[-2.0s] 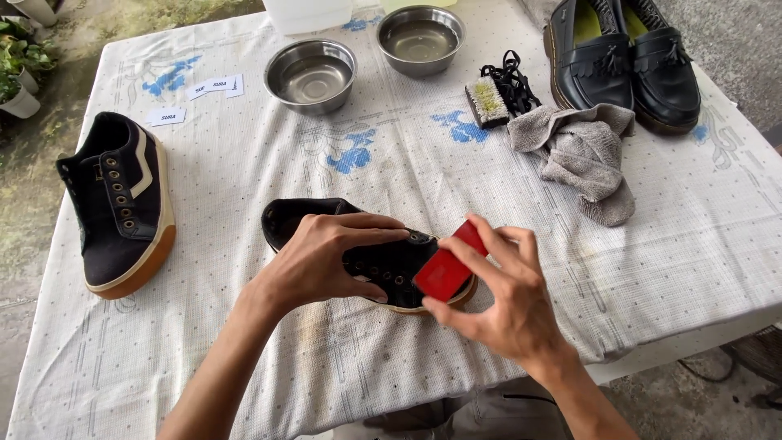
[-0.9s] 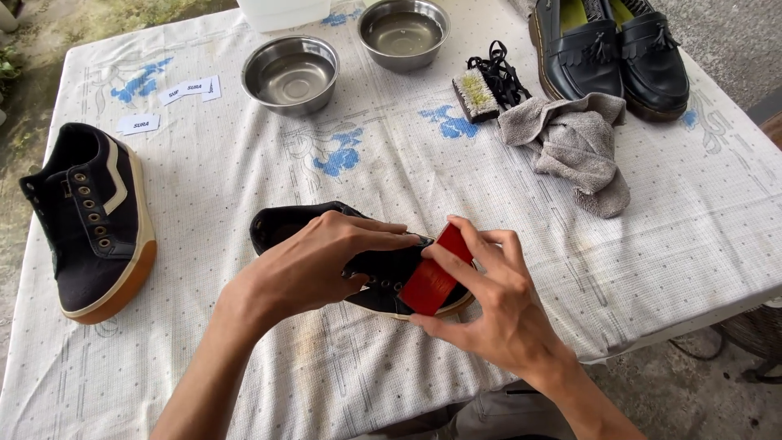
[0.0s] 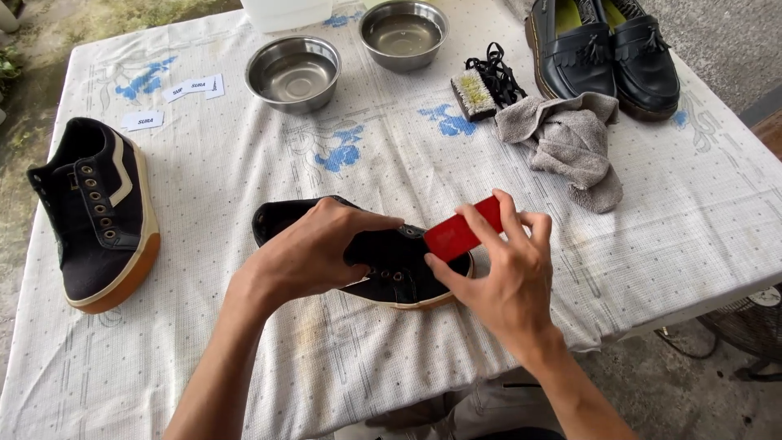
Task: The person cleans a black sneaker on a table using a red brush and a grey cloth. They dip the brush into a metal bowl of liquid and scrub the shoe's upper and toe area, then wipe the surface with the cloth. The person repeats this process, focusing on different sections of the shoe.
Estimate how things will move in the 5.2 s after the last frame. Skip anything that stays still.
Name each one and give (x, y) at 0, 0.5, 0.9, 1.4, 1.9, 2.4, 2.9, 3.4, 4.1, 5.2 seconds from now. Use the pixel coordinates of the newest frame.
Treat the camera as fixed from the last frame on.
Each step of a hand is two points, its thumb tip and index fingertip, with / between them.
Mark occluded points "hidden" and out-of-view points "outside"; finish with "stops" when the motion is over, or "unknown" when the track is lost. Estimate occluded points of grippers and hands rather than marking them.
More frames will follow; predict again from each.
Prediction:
red brush with black bristles: (466, 230) (425, 253) (428, 210) (408, 248) (402, 243) (423, 234) (415, 263) (446, 225) (424, 235) (373, 251)
left hand: (358, 266)/(410, 226) (361, 268)/(404, 220) (364, 271)/(403, 219) (362, 269)/(399, 217) (361, 269)/(396, 220) stops
right hand: (427, 259)/(464, 207) (408, 309)/(413, 242) (416, 264)/(428, 211) (404, 294)/(410, 235) (391, 286)/(422, 225) (408, 269)/(449, 216) (423, 318)/(425, 246) (468, 280)/(470, 214) (446, 287)/(420, 230) (403, 294)/(414, 221)

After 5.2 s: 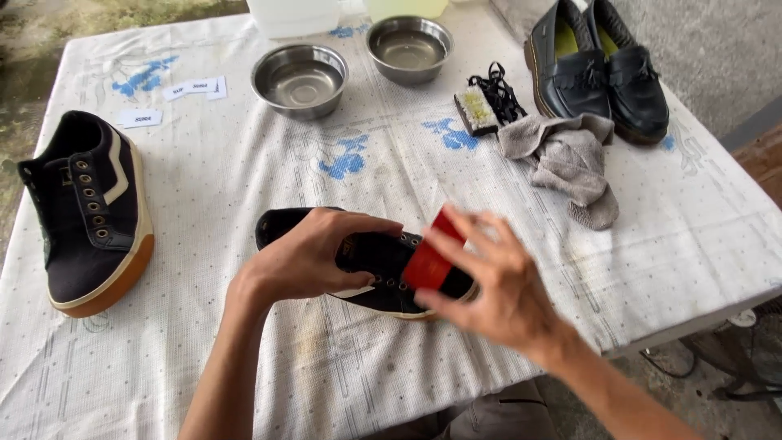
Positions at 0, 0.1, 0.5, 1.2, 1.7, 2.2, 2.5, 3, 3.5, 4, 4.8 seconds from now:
red brush with black bristles: (435, 252) (421, 279) (439, 260) (486, 208) (505, 234) (582, 296) stops
grey cloth: (565, 164) (565, 164) (565, 164) (565, 164) (565, 164) (548, 162) (491, 211) (472, 244) (465, 248) (452, 269) (450, 262)
left hand: (366, 279)/(400, 231) (366, 277)/(401, 230) (367, 281)/(402, 231) (369, 283)/(401, 231) (368, 285)/(401, 233) (365, 286)/(401, 236) (364, 286)/(399, 234) (365, 283)/(399, 232) (366, 278)/(397, 232) (379, 300)/(406, 241) (375, 293)/(401, 244)
right hand: (413, 303)/(423, 231) (405, 331)/(404, 252) (411, 293)/(429, 232) (477, 243)/(476, 193) (494, 272)/(496, 215) (557, 161)/(564, 149) (519, 194)/(531, 183) (457, 274)/(439, 237) (457, 302)/(432, 276) (485, 349)/(425, 277) (440, 333)/(411, 312)

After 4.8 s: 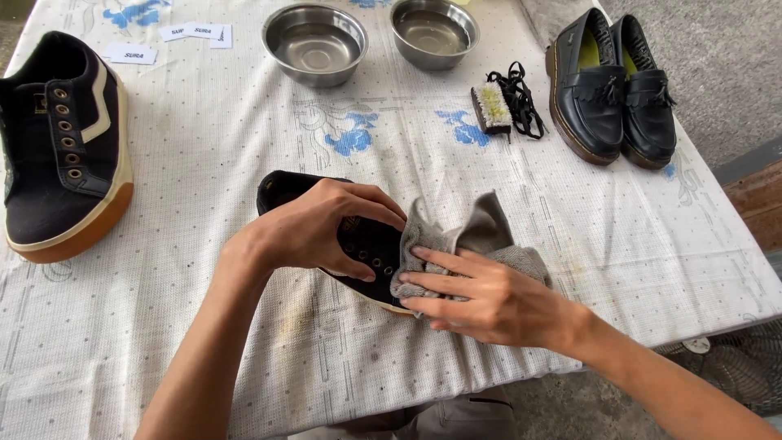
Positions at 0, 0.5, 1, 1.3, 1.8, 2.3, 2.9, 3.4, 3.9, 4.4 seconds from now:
grey cloth: (462, 257) (459, 253) (470, 245) (476, 264) (479, 257) (504, 263) (482, 263) (494, 257) (480, 233) (479, 234)
right hand: (435, 327)/(408, 303) (465, 294)/(437, 296) (475, 288)/(457, 298) (488, 309)/(464, 319) (472, 296)/(457, 293) (460, 289)/(440, 275) (469, 316)/(461, 323) (454, 300)/(430, 284) (476, 262)/(456, 262) (474, 269)/(458, 266)

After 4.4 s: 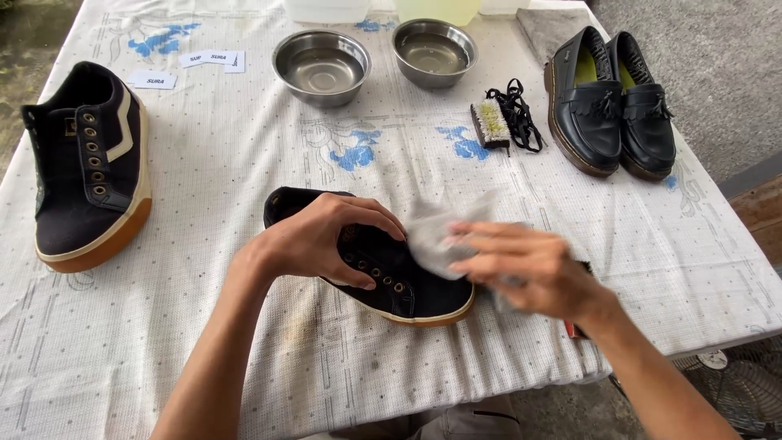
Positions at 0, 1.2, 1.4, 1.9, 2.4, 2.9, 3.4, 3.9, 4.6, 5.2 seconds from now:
grey cloth: (469, 244) (466, 257) (502, 232) (543, 216) (505, 231) (488, 254) (511, 248) (533, 251) (587, 169) (561, 210)
right hand: (468, 278)/(453, 276) (458, 281)/(449, 288) (488, 241)/(469, 245) (508, 231)/(484, 232) (507, 227)/(476, 231) (487, 250)/(465, 252) (514, 236)/(491, 227) (514, 240)/(498, 242) (634, 152)/(630, 130) (565, 352)/(566, 252)

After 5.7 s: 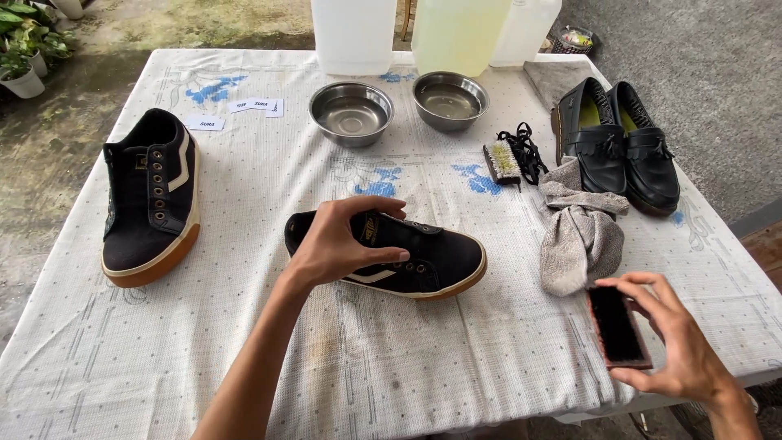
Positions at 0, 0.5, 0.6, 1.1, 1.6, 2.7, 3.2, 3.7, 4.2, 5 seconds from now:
black sneaker with gum sole: (386, 255) (387, 251) (387, 247) (384, 236) (380, 232) (379, 236) stops
red brush with black bristles: (617, 326) (558, 185) (537, 148) (463, 71) (443, 83) (451, 66) (444, 80) (442, 84) (449, 68) (449, 55)
left hand: (408, 257)/(406, 211) (402, 246)/(404, 208) (402, 243)/(406, 206) (407, 228)/(401, 197) (406, 228)/(400, 205) (404, 233)/(397, 208) stops
right hand: (615, 375)/(604, 285) (558, 250)/(552, 153) (535, 199)/(532, 128) (451, 81)/(471, 75) (428, 100)/(458, 85) (436, 90)/(462, 74) (427, 99)/(454, 81) (428, 104)/(456, 86) (432, 87)/(457, 80) (437, 70)/(457, 54)

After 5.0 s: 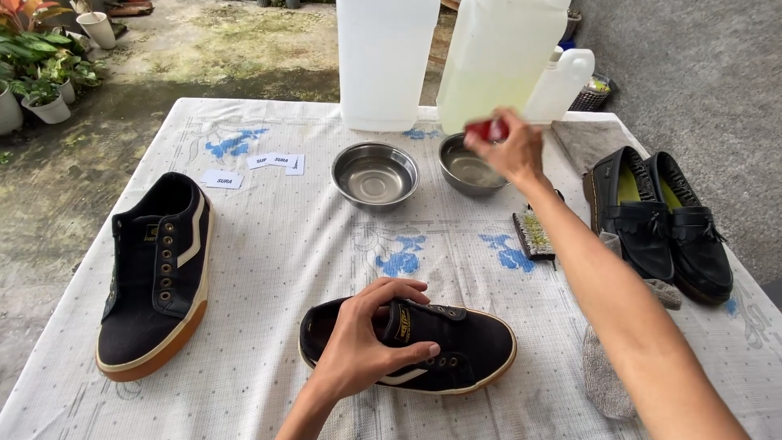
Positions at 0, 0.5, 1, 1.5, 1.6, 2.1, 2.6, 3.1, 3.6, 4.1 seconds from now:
black sneaker with gum sole: (408, 347) (408, 347) (411, 353) (410, 349) (409, 346) (412, 350) (427, 344) (430, 339) (457, 349) (461, 345)
red brush with black bristles: (486, 131) (509, 111) (500, 119) (499, 118) (489, 133) (504, 248) (523, 292) (516, 298) (524, 296) (495, 331)
left hand: (437, 348)/(427, 309) (437, 348)/(429, 310) (438, 352)/(430, 315) (438, 350)/(428, 313) (437, 341)/(427, 306) (433, 318)/(414, 319) (414, 292)/(429, 291) (469, 379)/(425, 269) (491, 421)/(462, 281) (439, 349)/(450, 289)
right hand: (467, 136)/(489, 120) (494, 111)/(509, 101) (486, 119)/(500, 107) (485, 116)/(498, 114) (472, 139)/(484, 126) (522, 264)/(499, 224) (540, 319)/(523, 270) (532, 331)/(518, 275) (527, 344)/(534, 275) (475, 376)/(504, 309)

